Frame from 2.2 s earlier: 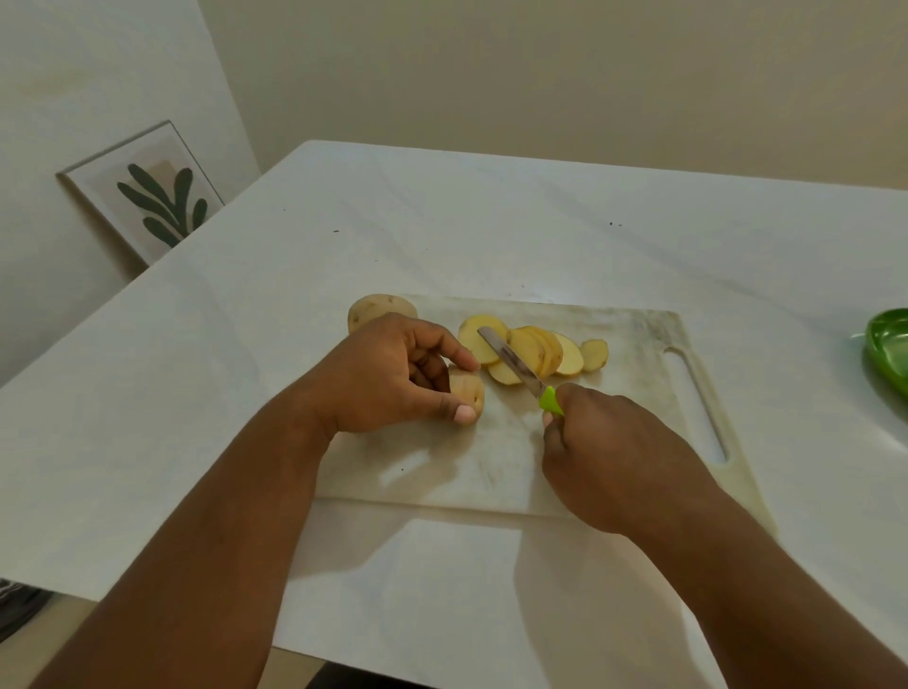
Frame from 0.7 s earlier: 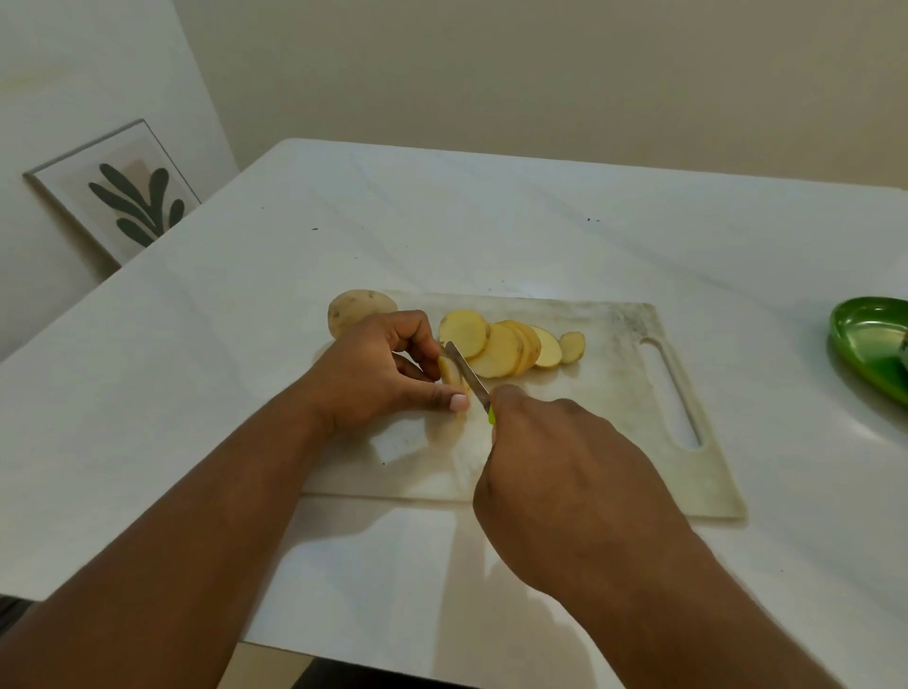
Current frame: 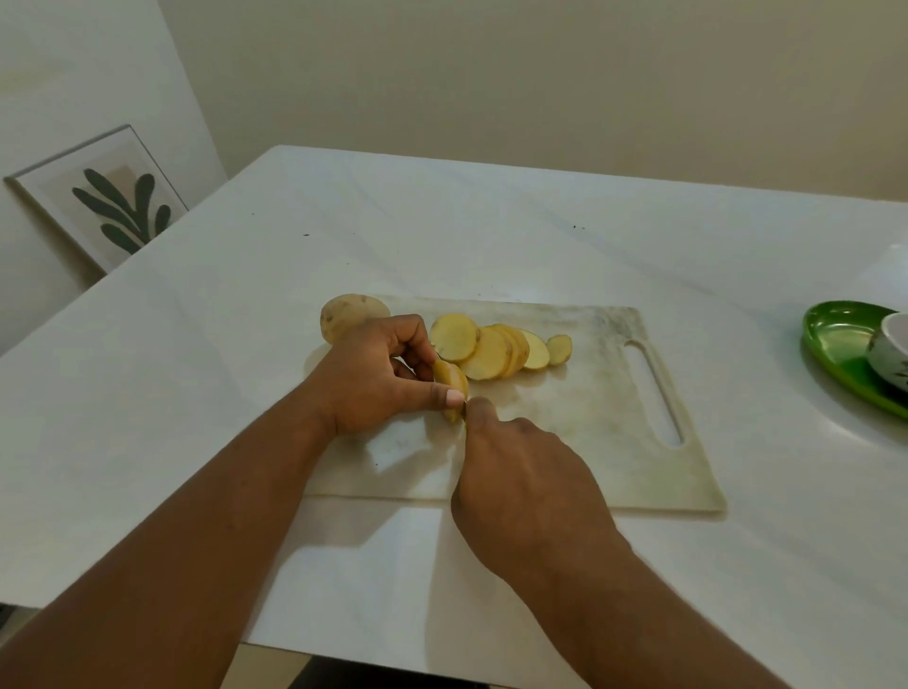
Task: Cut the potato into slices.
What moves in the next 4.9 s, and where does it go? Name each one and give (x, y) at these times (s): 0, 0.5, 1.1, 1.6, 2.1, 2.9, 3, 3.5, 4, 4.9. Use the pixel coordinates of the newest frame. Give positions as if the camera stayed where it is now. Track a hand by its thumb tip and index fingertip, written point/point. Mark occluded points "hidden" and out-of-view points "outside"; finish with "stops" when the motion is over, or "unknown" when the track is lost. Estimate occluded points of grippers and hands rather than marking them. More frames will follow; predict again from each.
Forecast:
green-handled knife: (465, 409) (498, 486) (477, 409) (475, 401) (464, 388) (457, 394) (456, 392) (457, 419) (488, 487) (493, 346)
left hand: (465, 399)/(431, 366) (455, 398)/(424, 367) (453, 400)/(419, 371) (455, 400)/(433, 354) (449, 393)/(417, 364) (453, 393)/(419, 369) (453, 395)/(419, 372) (433, 396)/(411, 378) (412, 362)/(410, 353) (456, 389)/(464, 348)
right hand: (479, 437)/(471, 392) (523, 517)/(506, 427) (494, 432)/(478, 399) (479, 420)/(469, 391) (456, 424)/(460, 391) (468, 437)/(461, 391) (470, 442)/(465, 384) (470, 464)/(471, 379) (518, 533)/(498, 412) (499, 369)/(489, 342)

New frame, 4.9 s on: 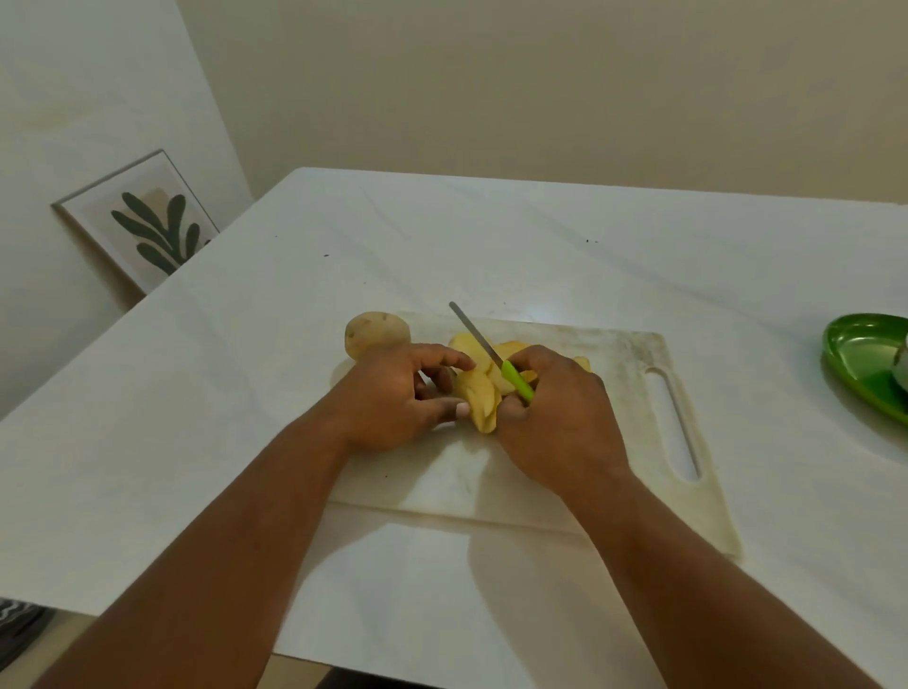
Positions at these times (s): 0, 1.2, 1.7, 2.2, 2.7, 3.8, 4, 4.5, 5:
green-handled knife: (504, 367) (566, 349) (564, 339) (530, 340) (492, 394) (498, 387) (492, 392) (470, 396) (461, 392)
partly cut potato piece: (470, 393) (517, 405) (518, 398) hidden hidden hidden (521, 395) stops
brown potato: (377, 335) (377, 335) (377, 335) (385, 334) (406, 408) (413, 383) (407, 387) stops
pile of yellow potato slices: (511, 358) (541, 361) (545, 350) (516, 340) (527, 349) stops
left hand: (469, 408)/(477, 367) (535, 393)/(524, 326) (517, 345)/(519, 303) (404, 354)/(379, 297) (450, 446)/(416, 374) (424, 369)/(413, 363) (432, 400)/(411, 355) (427, 416)/(402, 364) (428, 411)/(407, 365)
right hand: (510, 389)/(501, 363) (547, 367)/(561, 352) (533, 373)/(560, 343) (521, 368)/(538, 339) (494, 409)/(474, 392) (505, 400)/(492, 396) (506, 422)/(473, 360) (488, 416)/(464, 343) (488, 422)/(457, 342)

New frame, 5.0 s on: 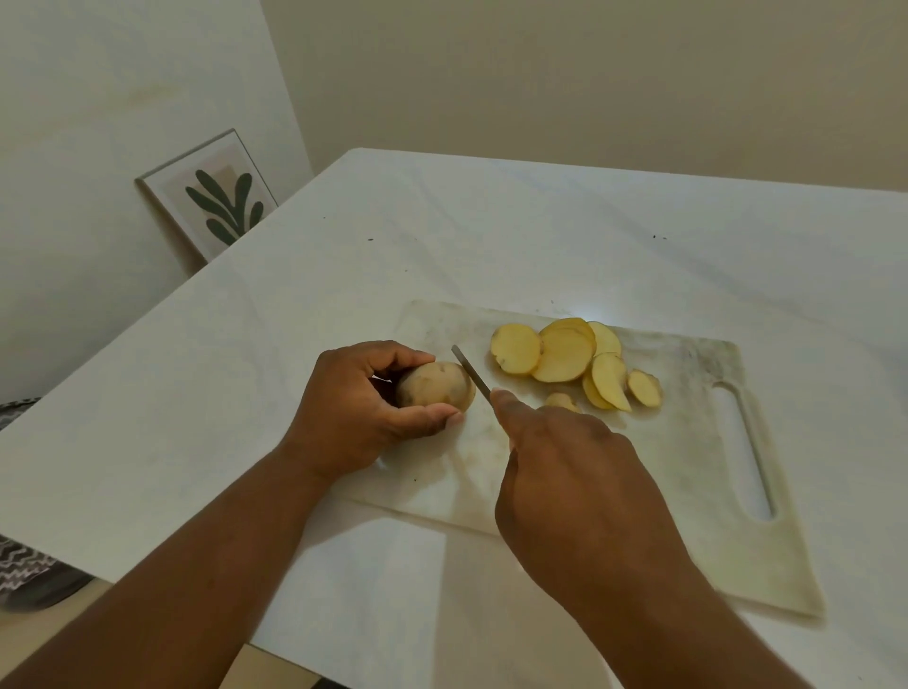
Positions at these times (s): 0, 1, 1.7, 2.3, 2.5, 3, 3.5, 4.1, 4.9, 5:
green-handled knife: (492, 402) (510, 421) (479, 400) (467, 398) (468, 411) (510, 442) (477, 405) (457, 391) (487, 475) (502, 487)
right hand: (519, 439)/(492, 346) (544, 463)/(522, 357) (500, 434)/(476, 354) (486, 424)/(462, 360) (487, 443)/(465, 372) (548, 486)/(518, 381) (504, 438)/(473, 352) (473, 421)/(455, 386) (534, 526)/(499, 416) (540, 526)/(510, 417)

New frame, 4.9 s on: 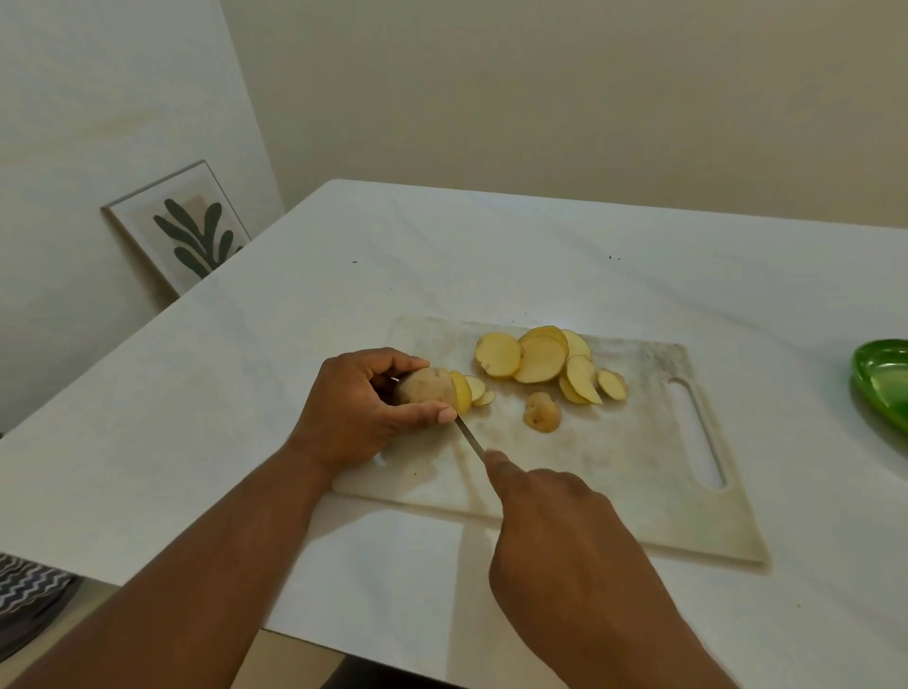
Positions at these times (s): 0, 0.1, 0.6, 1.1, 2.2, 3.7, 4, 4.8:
green-handled knife: (482, 456) (496, 464) (471, 407) (465, 402) (452, 425) (437, 397) (443, 407) (455, 453)
left hand: (451, 415)/(431, 368) (451, 417)/(431, 360) (446, 420)/(422, 375) (437, 414)/(420, 368) (441, 407)/(424, 371) (435, 408)/(416, 388) (441, 415)/(414, 392) (443, 414)/(410, 400)
right hand: (525, 496)/(490, 405) (531, 495)/(500, 404) (502, 438)/(472, 355) (501, 435)/(468, 365) (471, 455)/(459, 388) (450, 425)/(437, 409) (459, 426)/(454, 425) (478, 475)/(461, 468)

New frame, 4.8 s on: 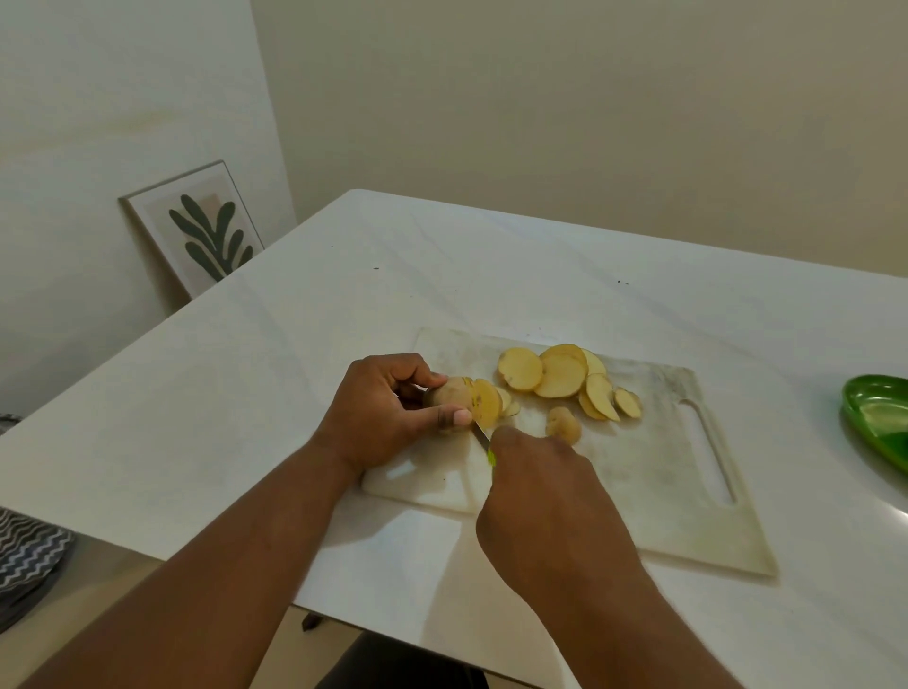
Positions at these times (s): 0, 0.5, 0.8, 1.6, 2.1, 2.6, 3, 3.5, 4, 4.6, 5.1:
green-handled knife: (487, 448) (517, 429) (501, 423) (466, 401) (483, 461) (529, 477) (508, 431) (493, 427) (455, 400) (462, 445) (506, 487)
left hand: (471, 414)/(439, 398) (469, 420)/(445, 389) (457, 409)/(440, 391) (461, 414)/(445, 394) (459, 412)/(435, 399) (458, 408)/(439, 387) (456, 412)/(439, 391) (451, 410)/(431, 394) (458, 413)/(438, 395) (452, 409)/(430, 397) (452, 412)/(442, 374)
right hand: (506, 470)/(493, 461) (532, 447)/(534, 444) (518, 441)/(512, 434) (480, 424)/(475, 413) (500, 487)/(488, 477) (543, 496)/(544, 496) (525, 452)/(519, 448) (511, 445)/(503, 444) (474, 423)/(468, 418) (480, 476)/(462, 468) (523, 510)/(517, 513)

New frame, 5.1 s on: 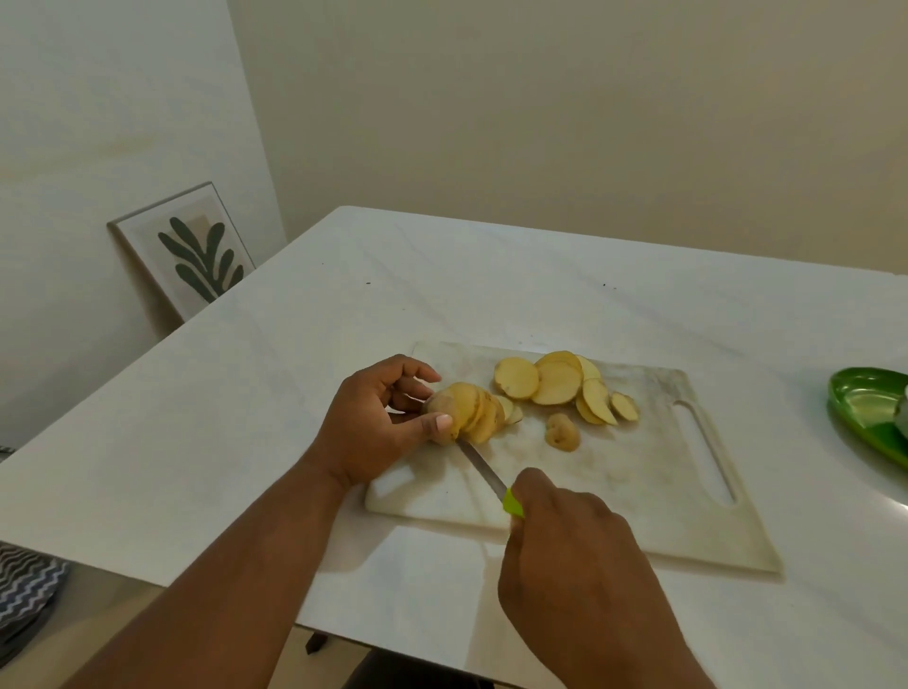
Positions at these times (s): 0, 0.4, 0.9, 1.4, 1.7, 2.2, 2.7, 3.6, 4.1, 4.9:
green-handled knife: (505, 494) (510, 455) (478, 436) (479, 437) (482, 437) (464, 424) (462, 444) (512, 463) (499, 456) (478, 444)
brown potato: (440, 415) (444, 417) (438, 419) (443, 418) (444, 419) (445, 415) (445, 418) (441, 419) (429, 420) (414, 423)
left hand: (449, 422)/(437, 385) (454, 424)/(440, 394) (446, 432)/(426, 411) (453, 431)/(421, 418) (451, 429)/(423, 418) (456, 426)/(425, 416) (455, 428)/(424, 420) (452, 431)/(447, 388) (458, 424)/(427, 405) (417, 410)/(421, 370)
right hand: (522, 516)/(517, 519) (525, 475)/(519, 471) (487, 451)/(482, 450) (492, 456)/(485, 453) (492, 453)/(487, 450) (474, 435)/(473, 429) (469, 463)/(458, 444) (528, 482)/(519, 474) (513, 474)/(507, 469) (493, 464)/(483, 450)

